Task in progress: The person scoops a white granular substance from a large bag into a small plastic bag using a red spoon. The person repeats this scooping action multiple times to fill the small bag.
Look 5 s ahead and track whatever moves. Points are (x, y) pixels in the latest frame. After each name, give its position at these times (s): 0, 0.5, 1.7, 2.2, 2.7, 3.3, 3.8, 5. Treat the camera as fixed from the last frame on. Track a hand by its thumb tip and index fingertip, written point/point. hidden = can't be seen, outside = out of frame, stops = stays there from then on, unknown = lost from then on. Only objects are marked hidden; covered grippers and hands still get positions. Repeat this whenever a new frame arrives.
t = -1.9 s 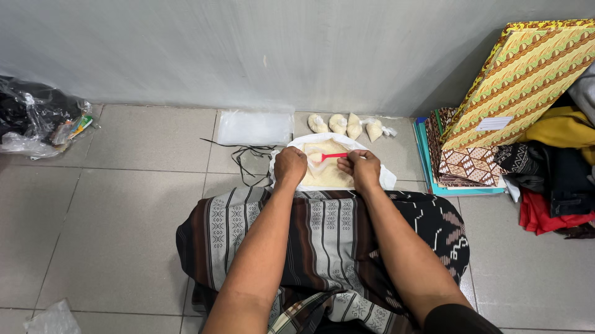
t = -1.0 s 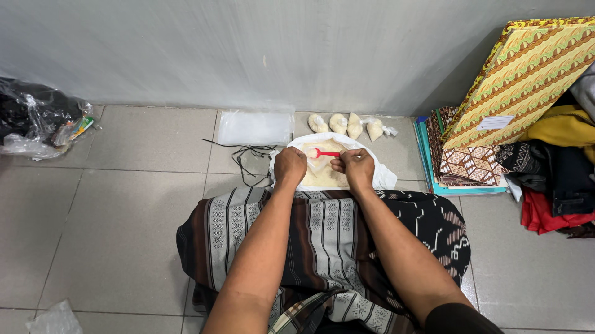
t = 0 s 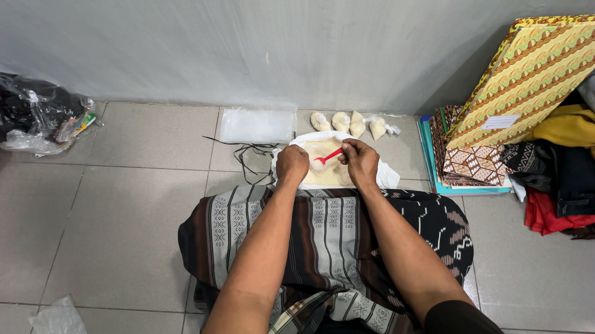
left hand: (304, 153)/(304, 156) (310, 155)/(303, 152) (316, 164)/(306, 148) (315, 162)/(307, 146) (313, 161)/(303, 147) stops
right hand: (345, 144)/(342, 143) (346, 145)/(343, 145) (341, 146)/(343, 141) (341, 145)/(338, 145) (341, 145)/(339, 143) (332, 154)/(333, 148) (333, 154)/(333, 148) (344, 145)/(344, 142)

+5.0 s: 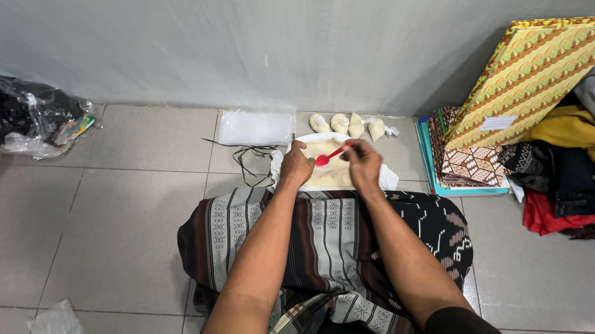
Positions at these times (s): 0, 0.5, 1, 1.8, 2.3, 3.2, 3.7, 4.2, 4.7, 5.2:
red plastic spoon: (332, 155) (358, 156) (347, 163) (348, 163) (343, 154) (331, 160) stops
right hand: (345, 147)/(345, 143) (376, 146)/(376, 145) (361, 152)/(361, 152) (363, 151)/(361, 152) (364, 144)/(363, 146) (345, 150)/(345, 152) (345, 149)/(345, 149) stops

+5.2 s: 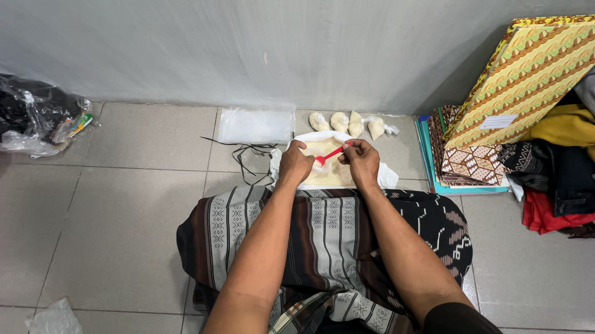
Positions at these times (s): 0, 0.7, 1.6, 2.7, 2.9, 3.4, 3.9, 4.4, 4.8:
red plastic spoon: (331, 155) (332, 154) (331, 153) (328, 150) (328, 150) (339, 145) (350, 148) (356, 148) (350, 145)
right hand: (345, 144)/(344, 144) (347, 144)/(346, 144) (345, 145)/(346, 144) (339, 146)/(340, 144) (336, 147)/(338, 144) (356, 139)/(358, 137) (368, 142)/(370, 142) (373, 143)/(375, 144) (367, 143)/(368, 145)

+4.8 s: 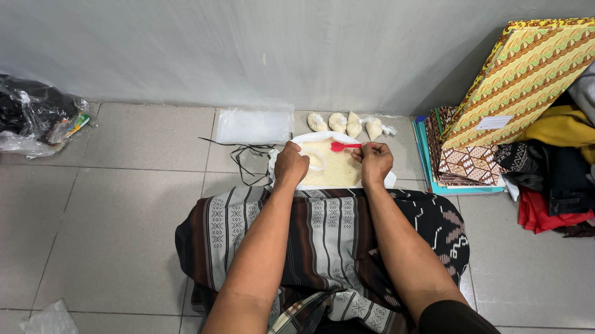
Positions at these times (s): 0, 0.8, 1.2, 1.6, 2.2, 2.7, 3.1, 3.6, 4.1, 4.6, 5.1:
red plastic spoon: (349, 146) (337, 149) (342, 147) (344, 143) (337, 147) (338, 156) (340, 156) (336, 155) (329, 158) stops
left hand: (305, 159)/(296, 150) (306, 160)/(297, 150) (309, 159)/(296, 150) (310, 159)/(295, 146) (304, 157)/(289, 143) (314, 156)/(309, 142) (311, 158)/(303, 147) (307, 157)/(299, 145) stops
right hand: (366, 144)/(367, 145) (353, 149)/(354, 149) (362, 147)/(361, 147) (367, 142)/(366, 143) (361, 144)/(359, 144) (358, 148)/(358, 148) (360, 148)/(361, 148) (354, 148)/(356, 149) (345, 148)/(347, 151) stops

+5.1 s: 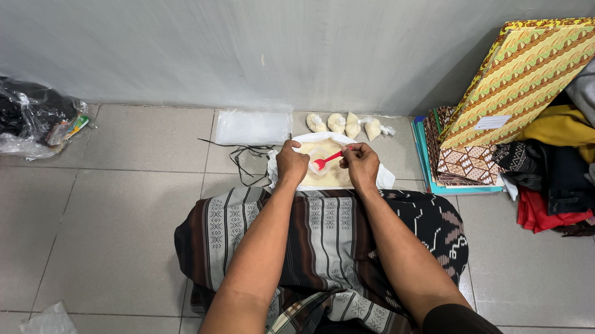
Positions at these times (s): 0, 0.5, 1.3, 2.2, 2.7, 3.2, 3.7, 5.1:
right hand: (344, 148)/(346, 149) (348, 146)/(348, 146) (350, 145)/(351, 148) (349, 145)/(351, 146) (335, 152)/(336, 149) stops

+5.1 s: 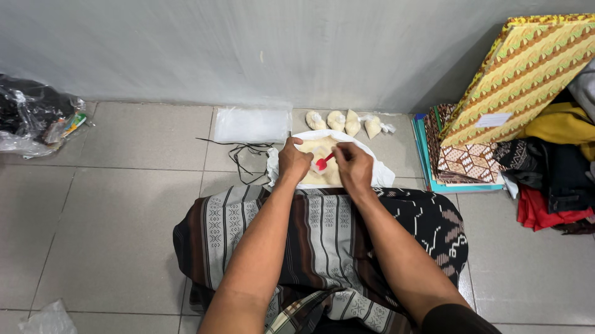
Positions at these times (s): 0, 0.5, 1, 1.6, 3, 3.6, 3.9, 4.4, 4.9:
red plastic spoon: (328, 159) (327, 157) (328, 155) (332, 152) (362, 155) (356, 162) (354, 160) (343, 153) (330, 154)
right hand: (334, 149)/(338, 145) (329, 150)/(333, 146) (329, 151)/(332, 148) (338, 146)/(341, 144) (374, 137)/(373, 137) (368, 145)/(367, 147) (369, 144)/(368, 146) (363, 140)/(363, 142) (348, 144)/(349, 147)

